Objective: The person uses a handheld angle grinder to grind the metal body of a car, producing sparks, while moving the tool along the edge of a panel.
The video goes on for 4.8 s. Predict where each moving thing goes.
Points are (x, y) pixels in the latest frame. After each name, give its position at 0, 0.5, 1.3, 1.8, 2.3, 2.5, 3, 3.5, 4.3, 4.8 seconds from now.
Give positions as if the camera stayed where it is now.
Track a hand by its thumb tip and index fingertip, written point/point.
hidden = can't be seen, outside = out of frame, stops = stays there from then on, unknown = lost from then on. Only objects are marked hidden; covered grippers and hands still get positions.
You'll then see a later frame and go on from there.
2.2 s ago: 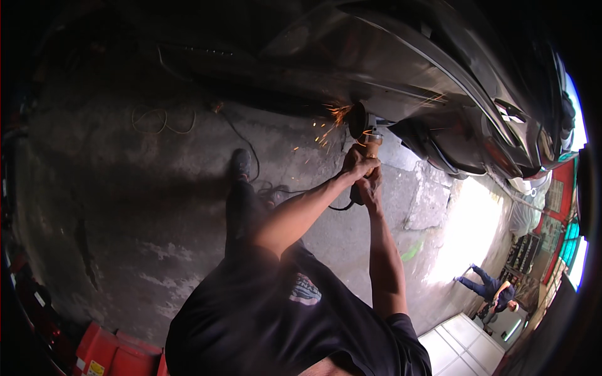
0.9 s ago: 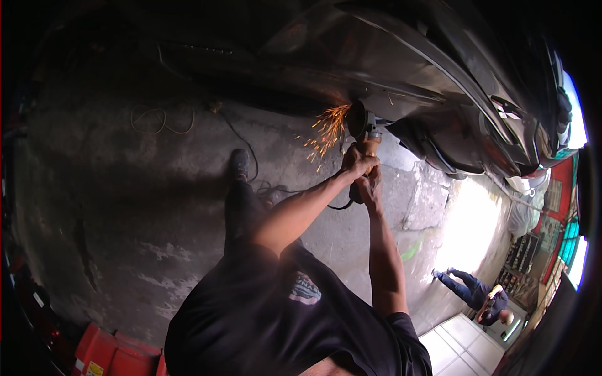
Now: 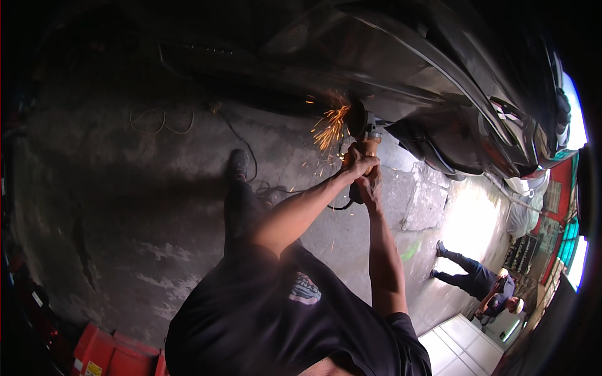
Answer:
orange corded angle grinder: (370, 148) (370, 146) (372, 146) (374, 146) (375, 146) (376, 146) (376, 145) stops
left hand: (374, 161)/(372, 144) (376, 158)/(368, 148) (379, 158)/(370, 145) (377, 159)/(372, 145) (379, 159)/(373, 145) (379, 158)/(375, 141) stops

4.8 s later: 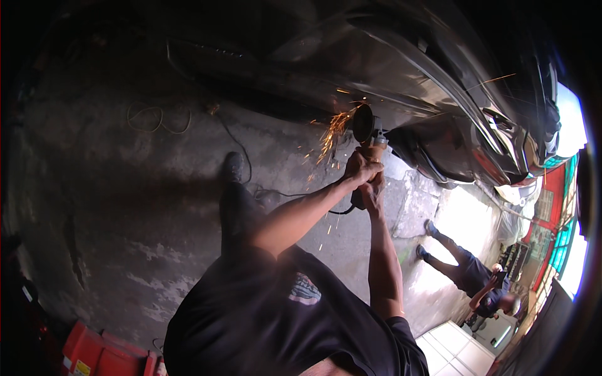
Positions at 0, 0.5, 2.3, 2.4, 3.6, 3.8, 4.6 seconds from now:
orange corded angle grinder: (375, 153) (375, 151) (341, 189) (337, 189) (336, 142) (337, 145) (341, 145)
left hand: (377, 165)/(374, 149) (376, 164)/(373, 150) (338, 203)/(331, 199) (336, 202)/(329, 196) (331, 157)/(325, 143) (332, 159)/(327, 145) (337, 162)/(330, 145)
right hand: (357, 176)/(367, 164) (356, 175)/(368, 162) (324, 198)/(329, 193) (321, 196)/(328, 191) (321, 151)/(329, 143) (321, 154)/(329, 143) (321, 154)/(335, 147)

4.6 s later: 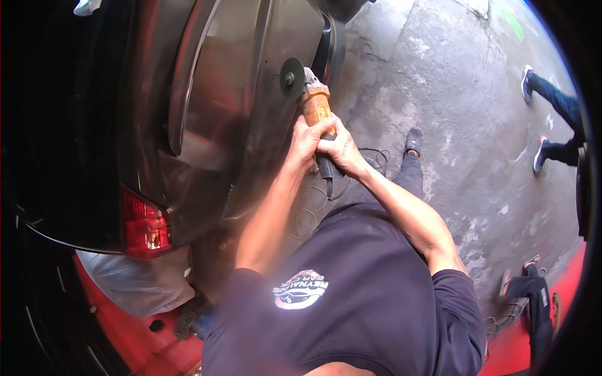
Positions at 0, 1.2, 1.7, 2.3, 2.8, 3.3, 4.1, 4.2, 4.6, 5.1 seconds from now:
orange corded angle grinder: (317, 109) (330, 102) (338, 78) (335, 72) (335, 71) (336, 68) stops
left hand: (332, 118)/(323, 113) (345, 101)/(342, 103) (353, 72)/(347, 68) (350, 63)/(346, 60) (352, 62)/(345, 60) (350, 60)/(346, 62) (354, 57)/(345, 56) (353, 56)/(348, 57) (354, 56)/(347, 55) (353, 57)/(344, 55)
right hand: (312, 142)/(323, 112) (335, 133)/(341, 96) (358, 104)/(344, 65) (356, 96)/(340, 60) (354, 96)/(339, 61) (357, 94)/(343, 64) (359, 89)/(349, 66) stops

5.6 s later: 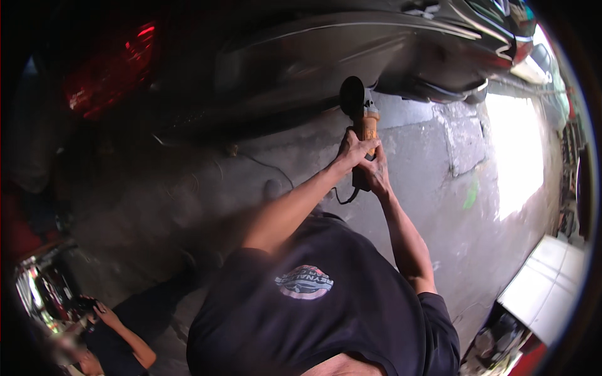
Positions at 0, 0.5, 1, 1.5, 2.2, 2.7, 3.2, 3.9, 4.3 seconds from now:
orange corded angle grinder: (369, 131) (335, 129) (323, 120) stops
left hand: (381, 142)/(366, 136) (338, 139)/(331, 133) (323, 131)/(318, 125) stops
right hand: (357, 156)/(365, 141) (319, 144)/(325, 133) (303, 136)/(316, 124) (304, 132)/(316, 121) stops

